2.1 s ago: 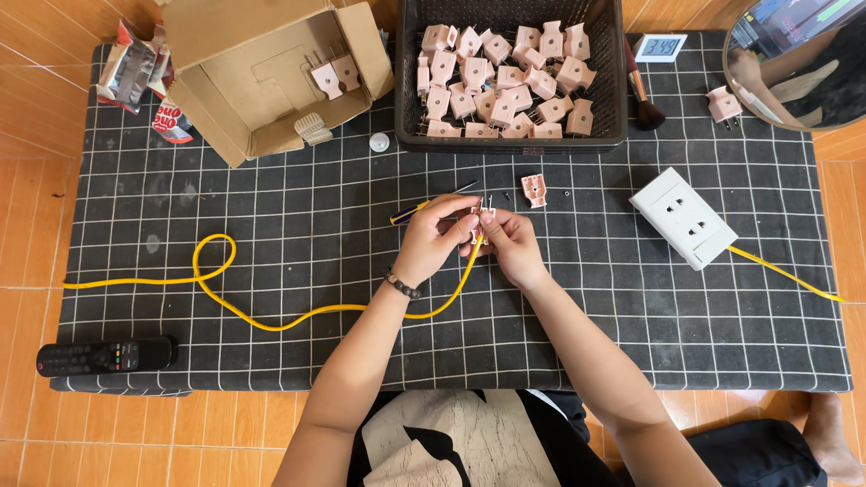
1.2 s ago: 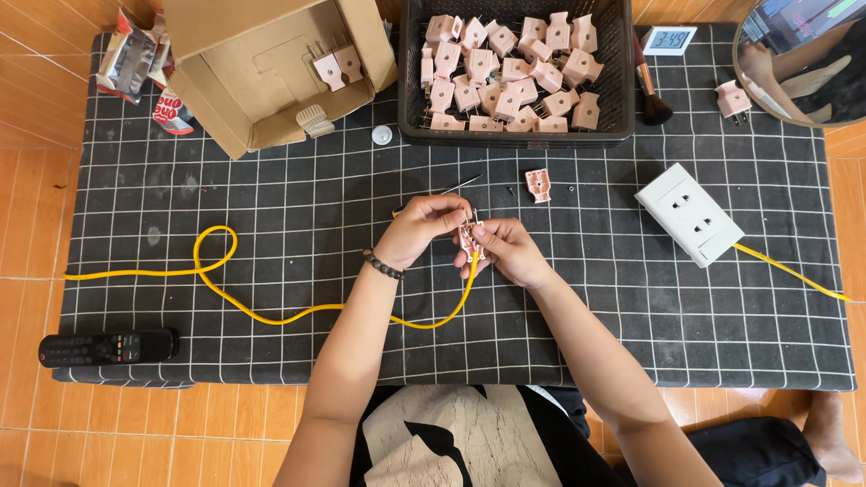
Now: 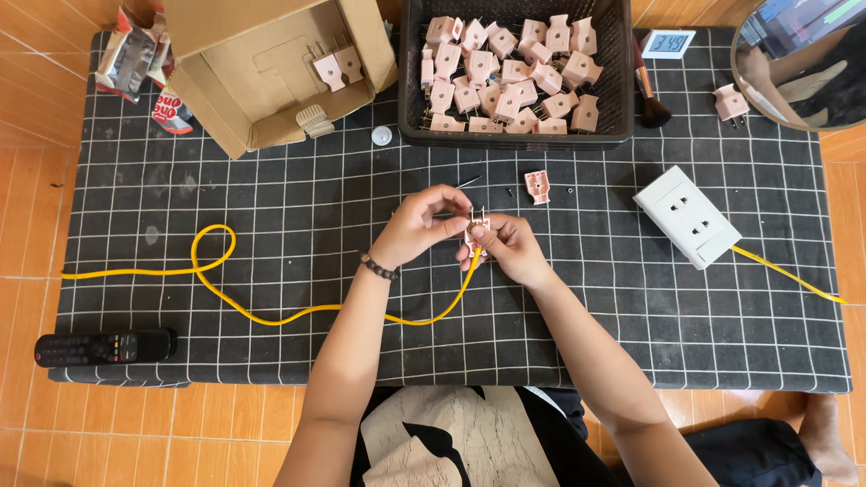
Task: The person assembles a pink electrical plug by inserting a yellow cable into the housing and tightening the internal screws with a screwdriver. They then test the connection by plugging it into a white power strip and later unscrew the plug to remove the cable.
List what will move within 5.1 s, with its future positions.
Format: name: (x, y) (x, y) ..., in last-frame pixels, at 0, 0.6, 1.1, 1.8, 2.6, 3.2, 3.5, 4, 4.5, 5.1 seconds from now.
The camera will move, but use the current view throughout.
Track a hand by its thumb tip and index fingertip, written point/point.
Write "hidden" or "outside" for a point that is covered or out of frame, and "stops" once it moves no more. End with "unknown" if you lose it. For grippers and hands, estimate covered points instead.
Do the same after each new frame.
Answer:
pink plug body with metal prongs: (478, 230) (481, 223) (486, 218) (491, 212) (488, 216) (485, 217) (497, 208) (500, 206) (499, 217) (508, 203)
pink plug cover half: (537, 187) (537, 187) (537, 187) (537, 187) (537, 187) (537, 187) (537, 187) (537, 187) (544, 181) (466, 181)
left hand: (471, 217)/(474, 198) (472, 219)/(477, 210) (481, 211)/(486, 194) (491, 217)/(492, 191) (481, 208)/(487, 197) (476, 204)/(486, 199) (495, 227)/(497, 195) (487, 207)/(496, 196) (535, 210)/(559, 176) (486, 208)/(470, 196)
right hand: (470, 227)/(461, 240) (475, 214)/(467, 231) (473, 211)/(463, 214) (483, 201)/(474, 201) (473, 213)/(466, 207) (468, 213)/(461, 212) (487, 196)/(479, 201) (492, 199)/(482, 198) (478, 218)/(472, 220) (501, 198)/(489, 200)

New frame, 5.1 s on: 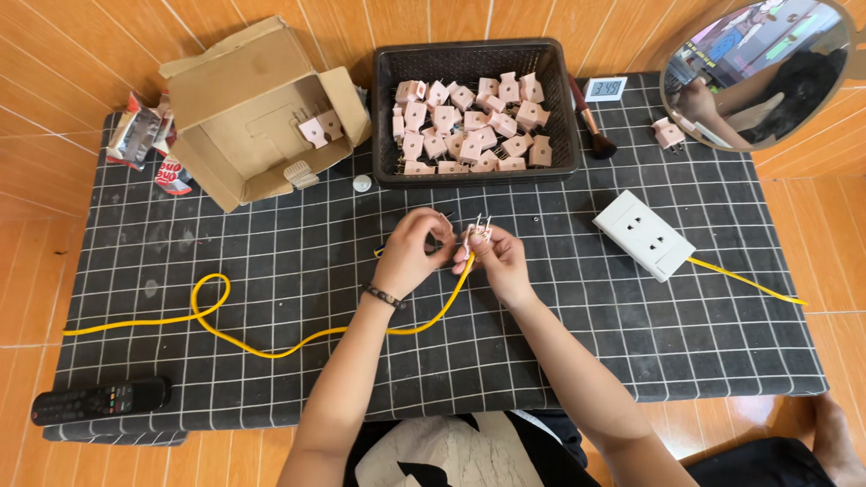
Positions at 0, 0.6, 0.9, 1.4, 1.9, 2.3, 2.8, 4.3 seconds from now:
pink plug body with metal prongs: (478, 237) (477, 234) (479, 233) (478, 234) (475, 234) (470, 247) (463, 246) (440, 264)
pink plug cover half: (440, 221) (455, 231) (457, 245) (454, 248) (445, 236) (466, 244) (461, 242) (442, 264)
left hand: (460, 243)/(444, 234) (458, 245)/(460, 221) (468, 257)/(464, 237) (464, 265)/(453, 247) (453, 255)/(434, 234) (464, 260)/(472, 237) (457, 256)/(465, 236) (452, 238)/(439, 275)
right hand: (471, 233)/(461, 235) (468, 227)/(459, 231) (471, 224)/(463, 231) (471, 225)/(464, 233) (470, 228)/(463, 235) (456, 241)/(451, 242) (457, 248)/(445, 238) (459, 251)/(459, 220)

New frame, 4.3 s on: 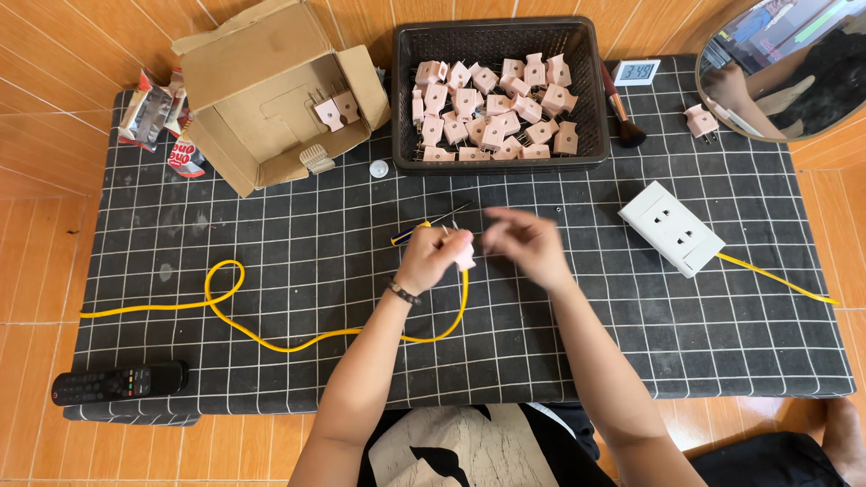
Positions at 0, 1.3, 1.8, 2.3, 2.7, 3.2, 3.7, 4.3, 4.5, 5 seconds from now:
pink plug body with metal prongs: (461, 252) (475, 242) (477, 246) (476, 243) (478, 246) (478, 246) (477, 249) (476, 245) stops
pink plug cover half: (463, 252) (476, 241) (477, 246) (478, 241) (478, 246) (478, 246) (477, 249) (476, 245) stops
small dark screw: hidden (491, 227) (487, 231) (483, 234) hidden hidden hidden hidden (479, 239) (480, 239)
left hand: (474, 225)/(460, 263) (477, 215)/(476, 253) (478, 216)/(472, 249) (478, 213)/(478, 251) (476, 214)/(475, 251) (479, 213)/(471, 252) (482, 215)/(469, 253) (486, 211)/(474, 252) stops
right hand: (480, 238)/(480, 206) (488, 227)/(492, 221) (478, 232)/(483, 229) (486, 226)/(491, 225) (476, 236)/(484, 231) (480, 238)/(483, 235) (481, 240)/(480, 237) (478, 245)/(476, 240) (526, 206)/(526, 200) (554, 209)/(559, 201)

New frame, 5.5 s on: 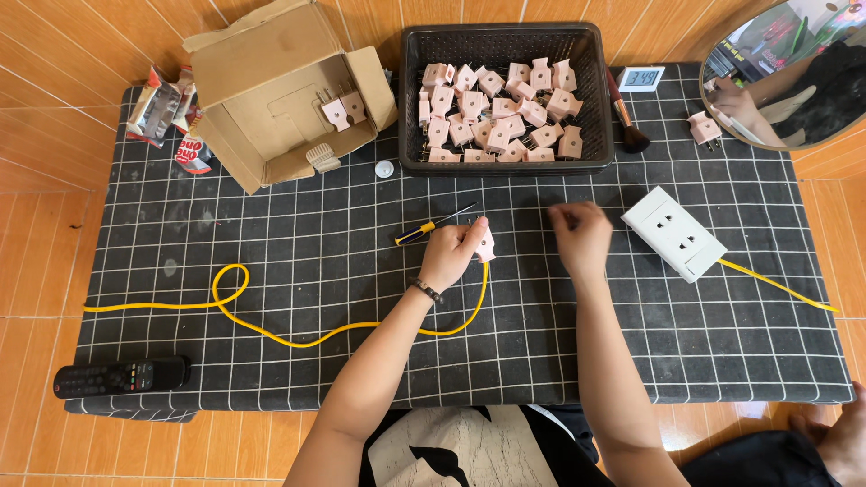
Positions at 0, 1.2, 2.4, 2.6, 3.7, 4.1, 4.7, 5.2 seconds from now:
pink plug body with metal prongs: (483, 245) (482, 248) (540, 207) (547, 205) (540, 207) (535, 207) (531, 211) (529, 213)
pink plug cover half: (484, 243) (482, 247) (540, 206) (547, 203) (540, 206) (531, 207) (525, 211) (525, 213)
long looped yellow cable: (267, 335) (266, 335) (274, 306) stops
yellow and blue screwdriver: (430, 226) (430, 226) (435, 226) (441, 218) (481, 235) (476, 231) stops
small dark screw: (484, 242) hidden (540, 209) (545, 207) (537, 212) (527, 213) (521, 218) (521, 218)
left hand: (487, 220)/(479, 257) (486, 222)/(470, 258) (427, 242)/(439, 216) (433, 228)/(444, 209) (476, 242)/(476, 230) (470, 232)/(470, 226) (468, 224)/(467, 213) (465, 230)/(470, 215)
right hand: (551, 208)/(554, 209) (478, 257)/(474, 249) (525, 207)/(528, 204) (533, 203)/(535, 201) (524, 209)/(539, 209) (518, 211)/(536, 208) (519, 216)/(536, 212) (518, 219)/(536, 214)

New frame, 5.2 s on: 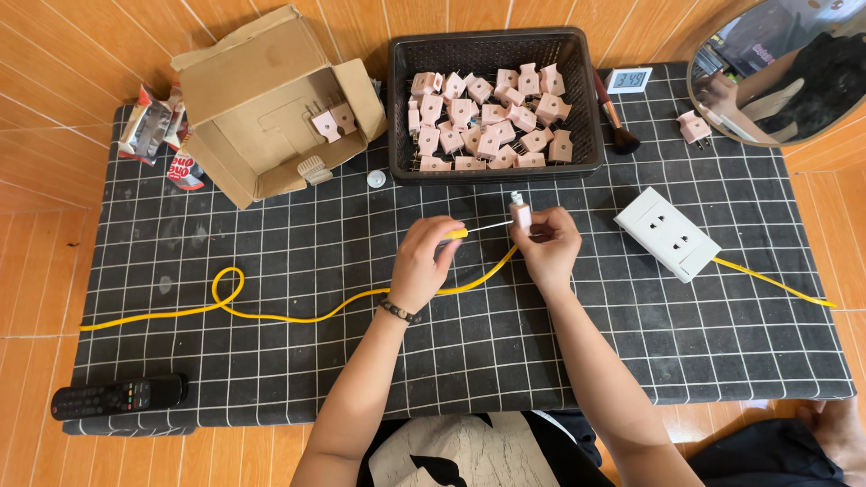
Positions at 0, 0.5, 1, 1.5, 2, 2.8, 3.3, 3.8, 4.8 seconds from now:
right hand: (512, 223)/(530, 218) (511, 225)/(527, 219) (510, 225)/(525, 220) (512, 223)/(527, 219) (511, 225)/(525, 219) (511, 224)/(527, 217) (512, 213)/(514, 206) (505, 217)/(509, 205) (508, 221)/(523, 206)

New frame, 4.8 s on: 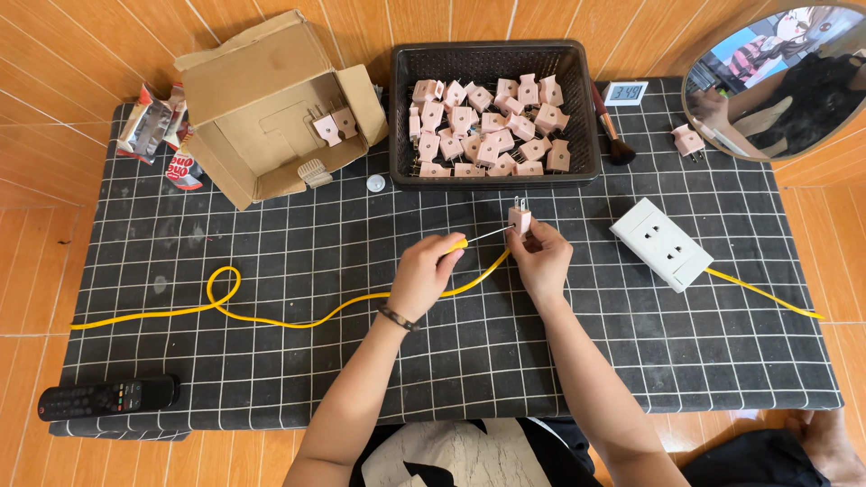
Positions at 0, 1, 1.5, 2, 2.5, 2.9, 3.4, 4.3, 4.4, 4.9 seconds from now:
pink plug body with metal prongs: (521, 221) (539, 223) (511, 239) (504, 252) (490, 247) (477, 248) (508, 248) (490, 242) stops
pink plug cover half: (517, 221) (536, 222) (510, 238) (504, 252) (490, 245) (477, 248) (508, 250) (490, 246) stops
long looped yellow cable: (262, 321) (263, 327) (255, 345) (251, 352) (244, 355) (240, 363) (253, 327) (254, 341) stops
yellow and blue screwdriver: (465, 242) (415, 229) stops
white power strip: (662, 245) (662, 245) (662, 245) (662, 245) (621, 230) (511, 249) (514, 249) (509, 248) stops
left hand: (459, 249)/(464, 232) (539, 330)/(540, 327) (503, 272)/(506, 251) (500, 269)/(503, 256) (488, 255)/(487, 239) (479, 250)/(476, 230) (512, 253)/(519, 224) (494, 280)/(492, 213) (489, 283)/(488, 213) (493, 275)/(487, 213)
right hand: (507, 228)/(522, 213) (544, 216)/(525, 212) (504, 236)/(501, 234) (623, 198)/(655, 193) (613, 210)/(636, 203) (508, 242)/(511, 222) (528, 242)/(516, 217) (546, 236)/(538, 210) (552, 226)/(551, 201) (527, 222)/(520, 213)

